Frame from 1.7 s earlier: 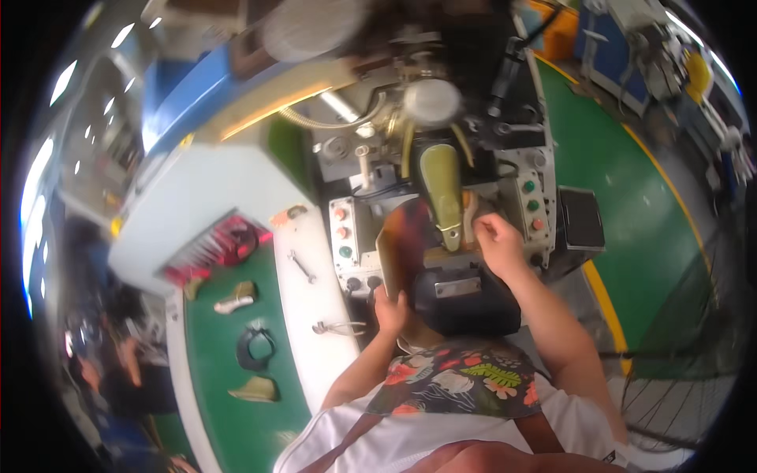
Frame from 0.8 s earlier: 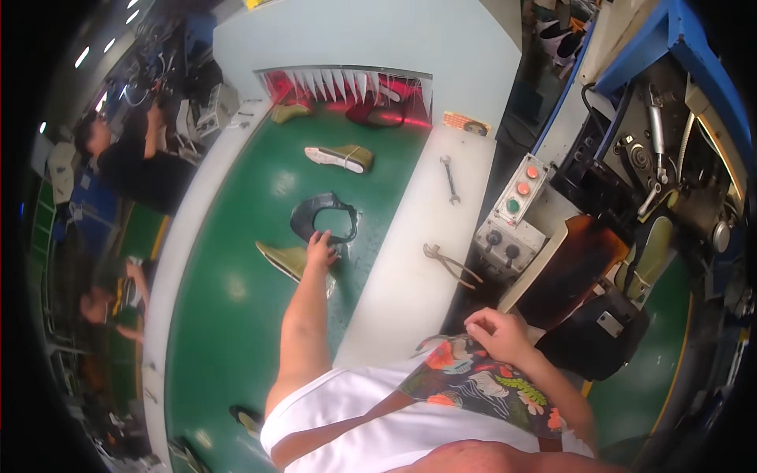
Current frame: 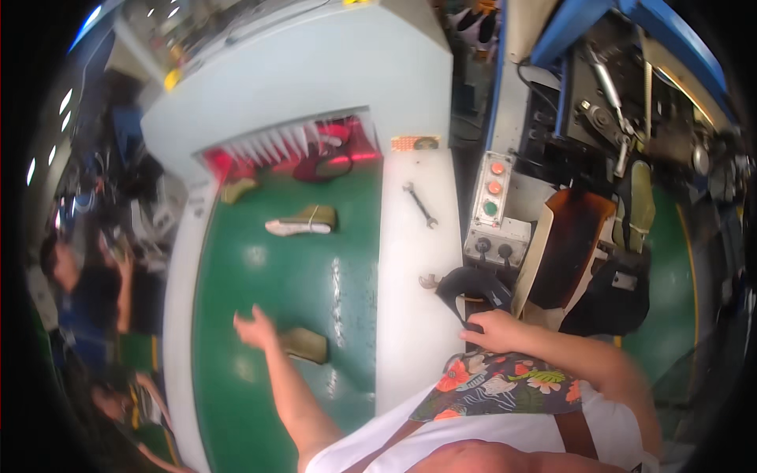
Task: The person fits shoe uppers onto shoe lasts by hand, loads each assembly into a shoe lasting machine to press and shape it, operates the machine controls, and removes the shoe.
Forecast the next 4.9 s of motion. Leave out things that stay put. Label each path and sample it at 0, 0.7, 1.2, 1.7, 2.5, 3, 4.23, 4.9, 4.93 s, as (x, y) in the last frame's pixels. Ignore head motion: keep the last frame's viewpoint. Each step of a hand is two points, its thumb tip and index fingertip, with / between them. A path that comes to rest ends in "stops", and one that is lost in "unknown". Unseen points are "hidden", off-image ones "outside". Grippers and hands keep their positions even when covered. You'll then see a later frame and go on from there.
black shoe upper: (473, 292) (489, 294) (497, 325) (516, 297) (515, 300) (500, 306) (597, 280) (626, 272) (626, 273)
green shoe last: (303, 345) (310, 353) (395, 373) (550, 316) (545, 316) (527, 321) (588, 330) (595, 316) (595, 316)
left hand: (253, 306)/(233, 312) (265, 320)/(256, 319) (311, 323)/(286, 314) (437, 272)/(433, 243) (438, 270)/(440, 262) (422, 271)/(422, 269) (552, 231)/(552, 230) (632, 227)/(628, 229) (632, 225)/(627, 229)
right hand: (461, 339)/(473, 332) (455, 331)/(461, 327) (505, 286)/(491, 297) (534, 295)/(515, 301) (536, 292)/(522, 293) (530, 304)/(514, 300) (582, 296)/(570, 268) (622, 277)/(606, 261) (622, 274)/(605, 260)

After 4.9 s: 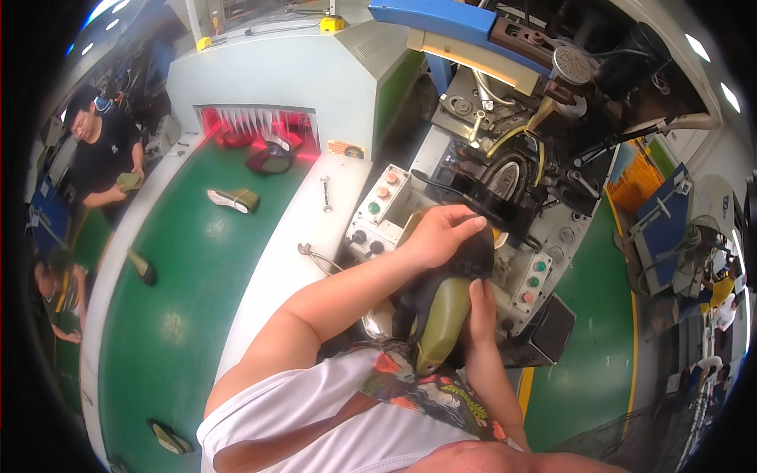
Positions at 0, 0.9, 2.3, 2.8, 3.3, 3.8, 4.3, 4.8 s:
black shoe upper: (459, 260) (500, 324) (495, 203) (491, 209) (485, 221) (476, 223) (501, 186) (515, 171)
green shoe last: (444, 322) (491, 360) (469, 244) (455, 261) (460, 267) (458, 259) (479, 244) (495, 228)
left hand: (482, 222)/(482, 229) (509, 300)/(530, 273) (476, 200)/(482, 212) (468, 215)/(460, 216) (469, 227)/(467, 225) (466, 224)/(460, 228) (480, 201)/(479, 202) (498, 185)/(497, 191)
right hand: (477, 281)/(467, 269) (498, 290)/(482, 278) (510, 210)/(496, 215) (497, 227)/(488, 226) (499, 237)/(487, 239) (492, 233)/(479, 237) (513, 207)/(502, 209) (532, 188)/(518, 199)

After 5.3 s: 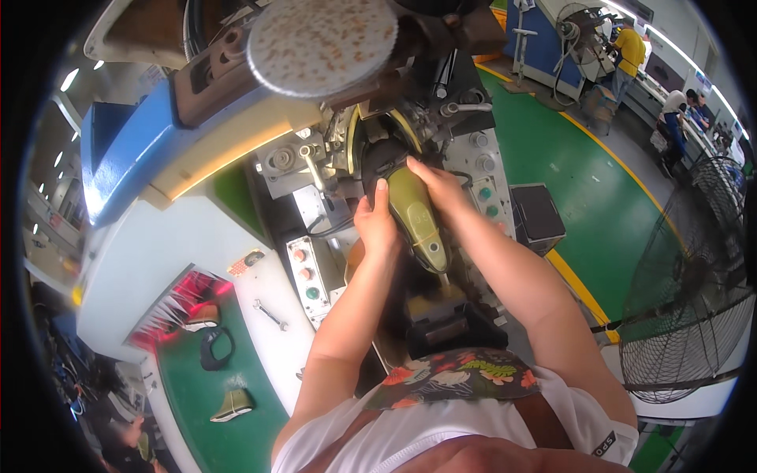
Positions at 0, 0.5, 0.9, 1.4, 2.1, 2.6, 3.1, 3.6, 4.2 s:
black shoe upper: (383, 160) (390, 159) (390, 161) (389, 159) (387, 162) (387, 161) (391, 161) (403, 167) (403, 167)
left hand: (381, 181)/(385, 185) (366, 202)/(376, 193) (362, 207)/(375, 203) (365, 207)/(378, 205) (364, 206)/(379, 204) (361, 207)/(379, 204) (361, 214)/(374, 215) (326, 273)/(294, 254) (338, 320)/(308, 315)
right hand: (412, 158)/(408, 173) (421, 182)/(413, 191) (418, 187)/(411, 197) (420, 185)/(411, 196) (422, 187)/(412, 196) (418, 189)/(408, 197) (419, 197)/(409, 202) (445, 262)/(447, 243) (449, 261)/(450, 249)

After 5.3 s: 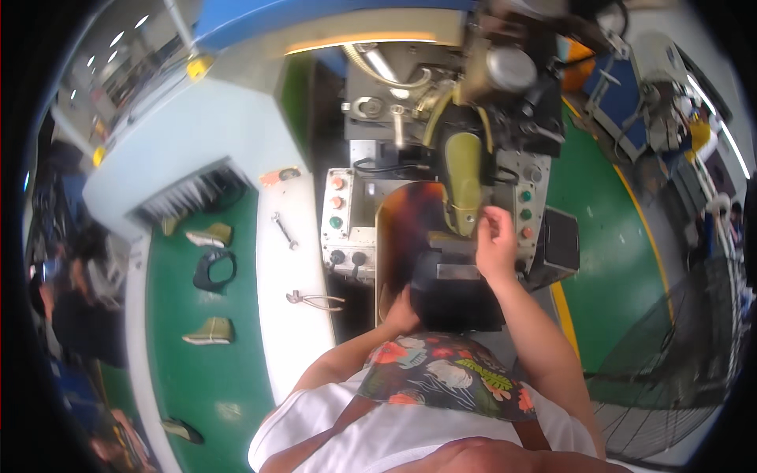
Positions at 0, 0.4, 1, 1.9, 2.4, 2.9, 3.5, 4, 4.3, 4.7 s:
black shoe upper: (213, 271) (213, 271) (213, 271) (213, 271) (213, 271) (196, 281) (194, 277) (235, 240) (296, 314) (294, 315)
green last with black upper: hidden (416, 284) (344, 367) (243, 462) stops
left hand: (424, 311)/(412, 282) (441, 306)/(420, 289) (427, 331)/(404, 320) (269, 392)/(271, 390) (208, 295)/(207, 299) (177, 288)/(184, 291) (174, 284)/(187, 286) (207, 306)/(229, 273) (238, 334)/(242, 322) (170, 358)/(185, 368)
right hand: (483, 218)/(485, 210) (495, 217)/(494, 210) (485, 216)/(484, 212) (492, 219)/(492, 213) (432, 296)/(431, 293) (348, 309)/(345, 306) (340, 319)/(339, 314) (297, 299)/(283, 270) (323, 327)/(332, 324) (319, 338)/(327, 332)

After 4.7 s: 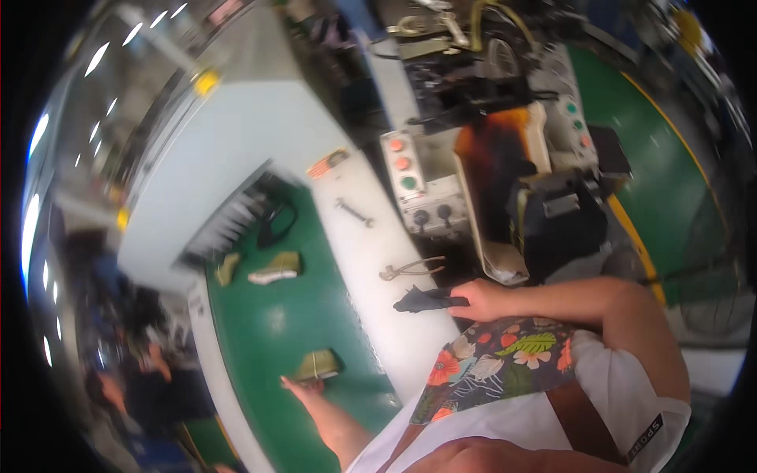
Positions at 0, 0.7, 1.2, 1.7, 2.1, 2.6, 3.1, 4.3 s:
black shoe upper: (426, 300) (482, 273) (659, 166) (661, 172) (503, 175) (471, 189) (454, 207) (498, 174)
green shoe last: (316, 367) (346, 347) (425, 266) (388, 261) (441, 259) (481, 232) (459, 245) (533, 245)
left hand: (284, 375)/(299, 378) (319, 344)/(327, 331) (324, 257)/(347, 201) (320, 248)/(303, 236) (346, 264)/(348, 234) (372, 239)/(358, 220) (350, 254)/(359, 248) (441, 157)/(454, 168)
right hand: (451, 314)/(455, 306) (444, 332)/(427, 313) (481, 314)/(455, 254) (513, 267)/(508, 262) (494, 208)/(483, 223) (503, 214)/(481, 225) (505, 221)/(478, 225) (505, 204)/(489, 181)

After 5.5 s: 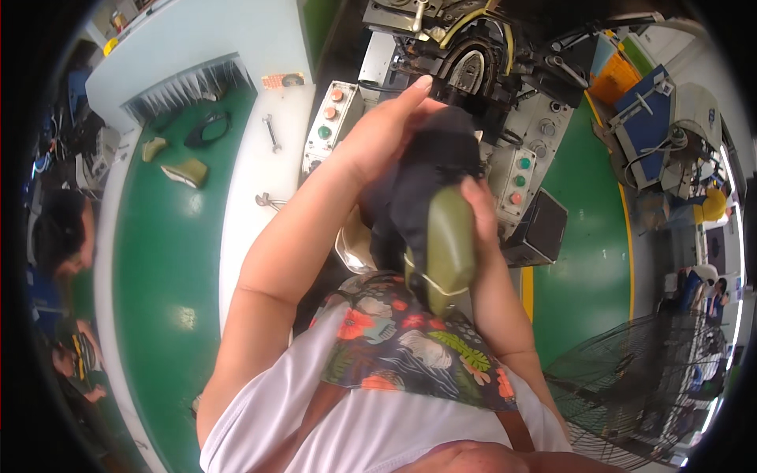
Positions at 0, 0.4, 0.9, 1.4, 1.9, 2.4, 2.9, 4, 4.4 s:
black shoe upper: (434, 160) (430, 163) (436, 169) (449, 109) (470, 90) (482, 96) (481, 111) (496, 83) (497, 85)
green shoe last: (448, 245) (419, 251) (418, 257) (433, 175) (443, 157) (451, 167) (454, 183) (475, 151) (475, 150)
left hand: (455, 109)/(464, 122) (434, 130)/(427, 136) (438, 135)/(433, 140) (433, 111)/(436, 124) (448, 98)/(444, 102) (455, 113)/(451, 106) (456, 129)/(455, 120) (457, 84)/(457, 98) (458, 83)/(456, 97)
right hand: (465, 175)/(446, 162) (439, 194)/(437, 170) (439, 201)/(440, 178) (467, 116)/(452, 120) (478, 106)/(466, 110) (488, 122)/(481, 116) (491, 140)/(485, 134) (519, 100)/(507, 107) (519, 102)/(508, 109)

